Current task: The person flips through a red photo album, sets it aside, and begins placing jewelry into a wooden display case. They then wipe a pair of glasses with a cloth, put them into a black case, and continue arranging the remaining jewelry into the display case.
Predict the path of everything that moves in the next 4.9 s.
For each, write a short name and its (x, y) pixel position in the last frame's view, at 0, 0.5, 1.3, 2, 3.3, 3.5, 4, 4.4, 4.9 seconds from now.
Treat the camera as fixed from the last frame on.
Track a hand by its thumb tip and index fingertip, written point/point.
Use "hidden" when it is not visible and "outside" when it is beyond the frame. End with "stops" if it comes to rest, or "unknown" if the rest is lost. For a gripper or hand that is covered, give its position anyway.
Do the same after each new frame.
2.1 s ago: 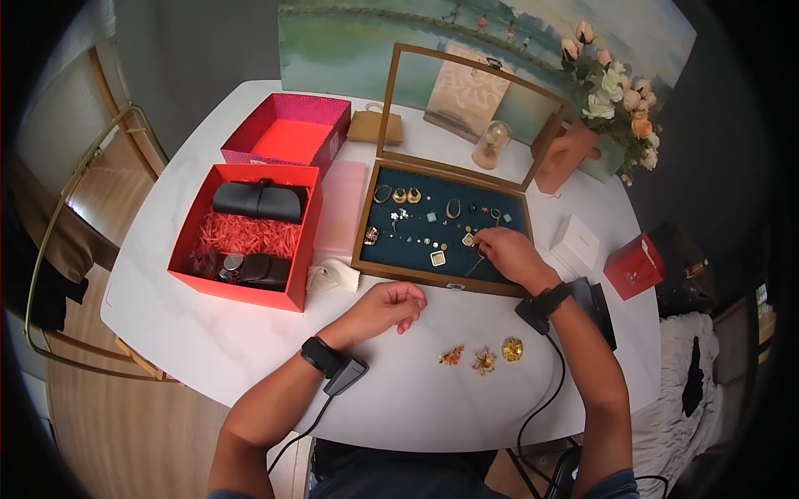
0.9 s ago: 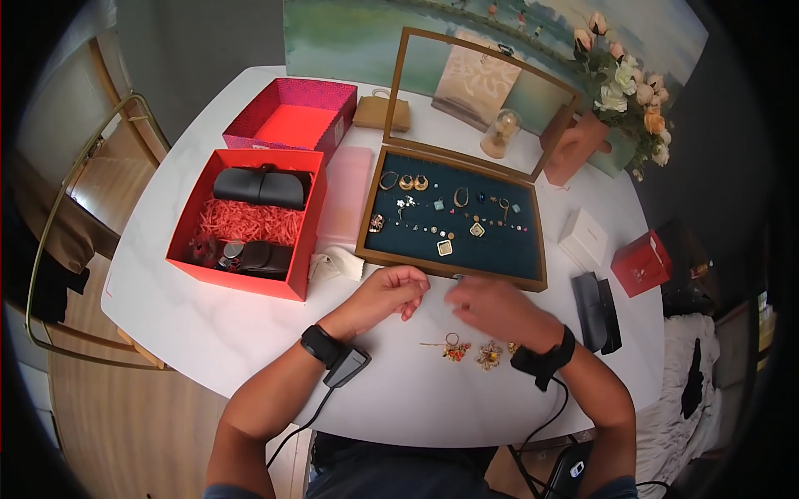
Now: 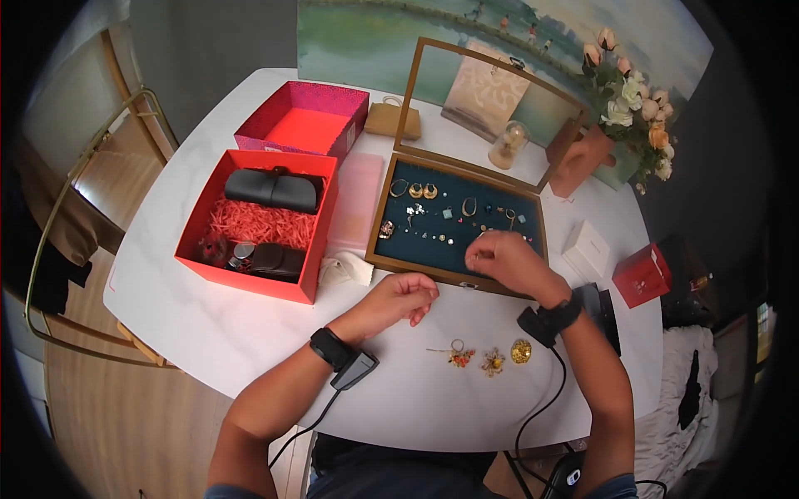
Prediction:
square white and gold earring: (468, 295) (479, 339) stops
small round stud earring: (451, 241) (451, 241) (451, 241) (512, 332) (513, 334) hidden hidden hidden hidden
tiny silver stud earring: hidden hidden hidden (426, 235) (426, 235) (426, 235) (426, 235) (434, 231) (446, 227)
left hand: (431, 297)/(436, 299) (431, 295)/(436, 298) (432, 297)/(437, 298) (432, 296)/(435, 299) (446, 233)/(445, 228) (477, 285)/(478, 278) (472, 308)/(480, 297) (432, 234)/(439, 223) (437, 235)/(441, 230)
right hand: (473, 269)/(472, 263) (485, 336)/(482, 325) (458, 238)/(454, 226) (509, 330)/(506, 318) (525, 330)/(522, 320) (518, 337)/(517, 325) (513, 340)/(511, 332) stops

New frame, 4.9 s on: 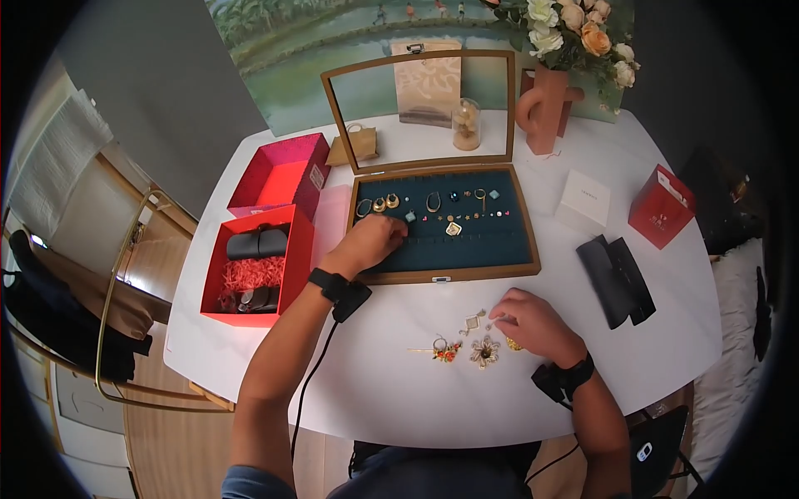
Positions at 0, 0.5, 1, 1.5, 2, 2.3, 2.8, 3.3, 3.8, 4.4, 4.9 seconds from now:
tiny silver stud earring: (400, 231) (406, 223) (447, 308) (456, 329) (456, 329) (456, 329) (456, 329) (456, 329) (456, 329) hidden hidden
left hand: (398, 241)/(402, 234) (402, 235)/(407, 229) (441, 313)/(449, 303) (371, 246)/(379, 235) (390, 245)/(393, 235) (389, 242)/(395, 233) (388, 237)/(393, 231) (383, 240)/(388, 234) (381, 239)/(386, 236) (440, 330)/(451, 325) (384, 261)/(395, 251)
right hand: (499, 323)/(498, 321) (500, 317)/(494, 312) (506, 307)/(494, 302) (489, 328)/(484, 317) (495, 331)/(491, 325) (502, 328)/(493, 324) (499, 337)/(494, 327) stops

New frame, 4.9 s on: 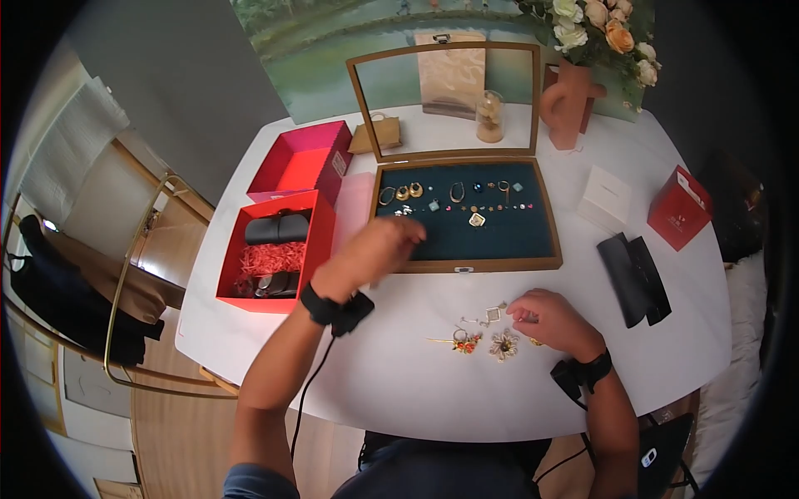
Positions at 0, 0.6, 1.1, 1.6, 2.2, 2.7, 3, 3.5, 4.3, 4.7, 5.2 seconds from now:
jeweled gold clip: (378, 237) (378, 237) (378, 237) (378, 237) (378, 237) (378, 237) (378, 237) (377, 239) (420, 261) (440, 318) (440, 318)
left hand: (408, 248)/(420, 238) (395, 231)/(397, 226) (392, 219)/(394, 217) (467, 308)/(469, 303) (394, 227)/(400, 220) (408, 225)/(410, 218) (462, 311)/(467, 302) (382, 238)/(387, 227) (410, 274)/(417, 260) (434, 286)/(436, 269) (400, 210)/(404, 201)

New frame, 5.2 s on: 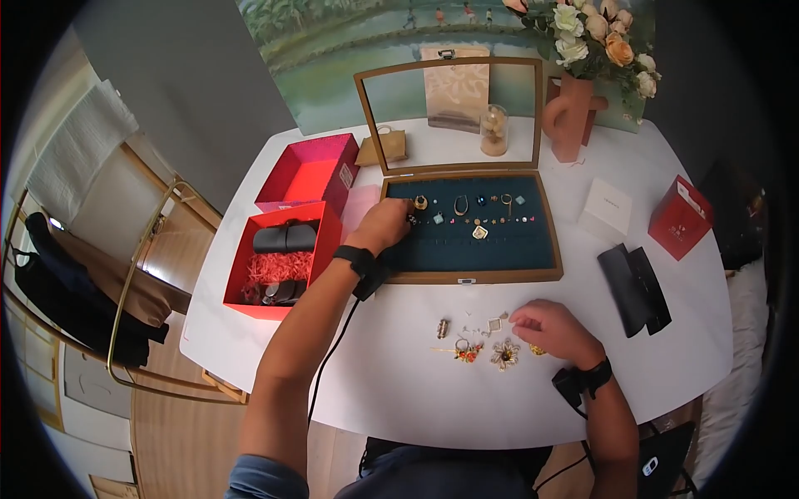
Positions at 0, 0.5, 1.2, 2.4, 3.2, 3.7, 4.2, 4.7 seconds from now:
silver flower brooch: (411, 218) (418, 323) (412, 341) stops
teal square earring: (438, 218) (438, 218) (438, 218) (399, 318) stops
left hand: (405, 222)/(409, 213) (412, 325)/(418, 315) (428, 291)/(434, 276) (401, 306)/(408, 293) (417, 222)/(420, 216) (427, 222)/(427, 215) (423, 298)/(429, 290) (426, 223)/(431, 212)

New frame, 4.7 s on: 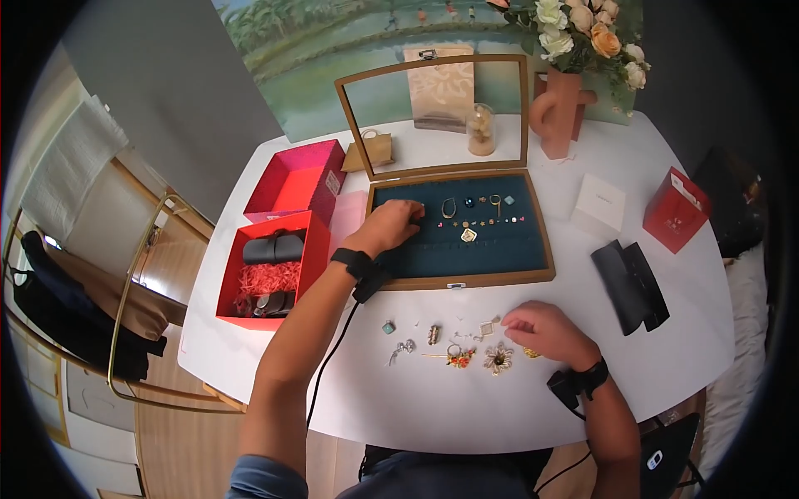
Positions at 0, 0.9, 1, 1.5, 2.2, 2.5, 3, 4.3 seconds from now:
pink stud earring: (439, 225) (439, 225) (439, 225) (440, 224) (458, 316) stops
left hand: (414, 228)/(418, 217) (420, 320)/(426, 310) (418, 316)/(425, 305) (433, 226)/(437, 216) (449, 314)/(455, 309) (439, 333)/(449, 319) (456, 244)/(462, 229) (465, 226)/(468, 218)

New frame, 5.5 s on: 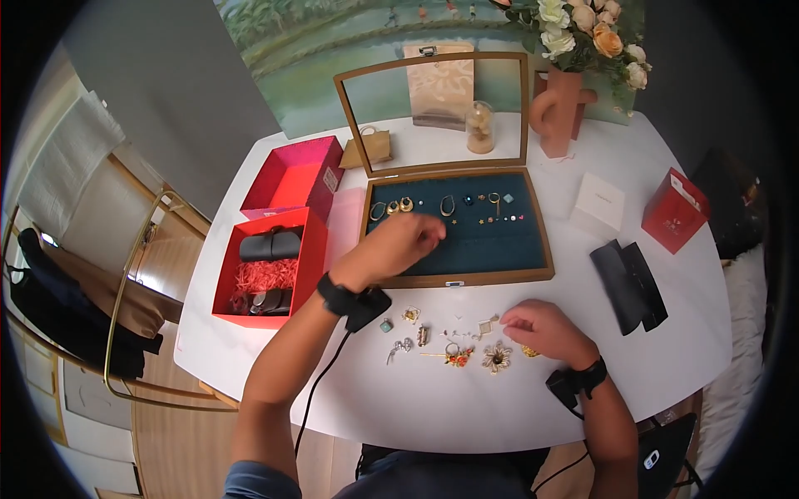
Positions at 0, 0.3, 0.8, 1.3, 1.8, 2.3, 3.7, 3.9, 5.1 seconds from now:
small gold stud earring: (454, 222) (459, 218) (457, 218) (457, 214) (445, 315) hidden hidden hidden hidden
left hand: (432, 244)/(439, 237) (453, 222)/(459, 214) (452, 221)/(456, 214) (453, 215)/(455, 208) (441, 314)/(447, 305) (453, 215)/(471, 203) (478, 209)/(493, 211) (477, 207)/(489, 210) (477, 205)/(488, 203)

